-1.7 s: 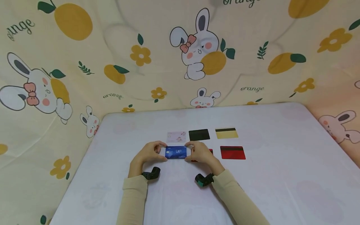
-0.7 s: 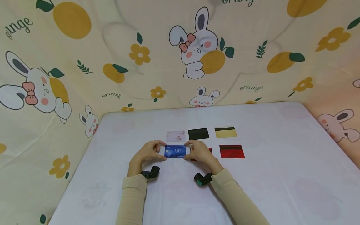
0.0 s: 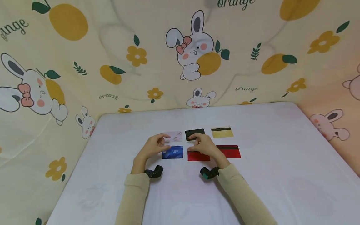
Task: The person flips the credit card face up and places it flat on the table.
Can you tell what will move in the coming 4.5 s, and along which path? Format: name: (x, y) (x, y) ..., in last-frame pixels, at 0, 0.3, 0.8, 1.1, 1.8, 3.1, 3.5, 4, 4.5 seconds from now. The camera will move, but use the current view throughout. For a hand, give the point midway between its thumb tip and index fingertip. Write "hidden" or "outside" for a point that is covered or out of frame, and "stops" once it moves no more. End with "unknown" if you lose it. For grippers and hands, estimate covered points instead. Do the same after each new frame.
left hand: (174, 143) (180, 140) (187, 136) (190, 136) (191, 136) (192, 137) (192, 136) stops
right hand: (192, 144) (197, 140) (205, 136) stops

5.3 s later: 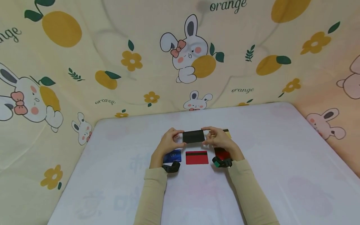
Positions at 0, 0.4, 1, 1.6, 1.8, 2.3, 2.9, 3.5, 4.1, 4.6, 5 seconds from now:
black VIP card: (193, 136) (194, 136) (193, 136) (191, 136) (191, 136) (190, 136) (190, 135) (190, 132) stops
left hand: (189, 138) (189, 138) (188, 138) (194, 135) (195, 136) (196, 136) (197, 135) (194, 131) (191, 127) stops
right hand: (205, 136) (206, 135) (204, 134) (202, 135) (201, 136) (200, 136) (200, 135) (201, 133) (198, 133) (195, 136) (195, 137)

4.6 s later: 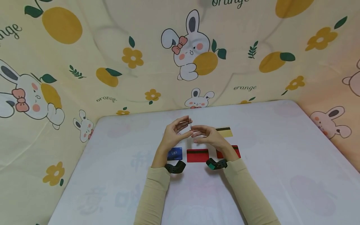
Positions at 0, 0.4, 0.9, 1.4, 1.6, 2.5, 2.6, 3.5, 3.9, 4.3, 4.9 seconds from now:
left hand: (193, 125) (193, 125) (191, 123) (192, 125) (193, 125) (192, 126) (193, 126) (192, 128) (192, 129) (190, 130) (191, 133)
right hand: (196, 134) (196, 135) (197, 136) (198, 136) (199, 136) (203, 135) (203, 134) (206, 133) stops

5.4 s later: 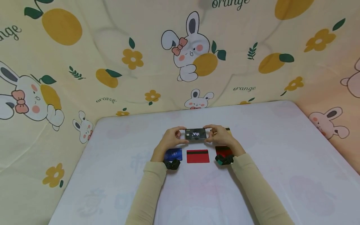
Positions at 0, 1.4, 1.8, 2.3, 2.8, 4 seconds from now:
left hand: (191, 136) (191, 138) (192, 138) (192, 138) (191, 139) (192, 154)
right hand: (207, 135) (207, 136) (208, 136) (208, 136) (207, 136) (210, 152)

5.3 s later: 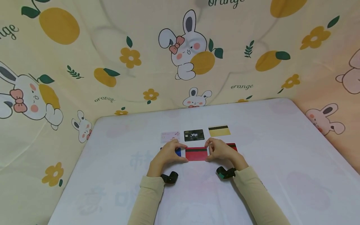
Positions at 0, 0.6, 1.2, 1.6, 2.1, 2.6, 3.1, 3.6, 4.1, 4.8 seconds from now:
red card with white and red front: (196, 154) (196, 153) (196, 150) (196, 148) (196, 144) stops
left hand: (191, 154) (192, 153) (191, 151) (191, 150) (190, 146) (190, 144) (190, 144) (197, 142) (200, 142) (201, 143)
right hand: (209, 154) (209, 154) (208, 151) (208, 147) (208, 143) (208, 141) (207, 140) (207, 141) (204, 143) (204, 143)

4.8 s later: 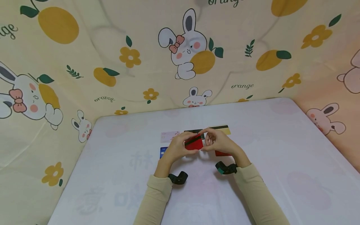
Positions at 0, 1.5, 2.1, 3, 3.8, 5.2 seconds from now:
left hand: (201, 143) (198, 134) (196, 133) (197, 133) (194, 134) (193, 136)
right hand: (204, 143) (203, 139) (199, 143) (197, 144) (197, 146) (204, 142)

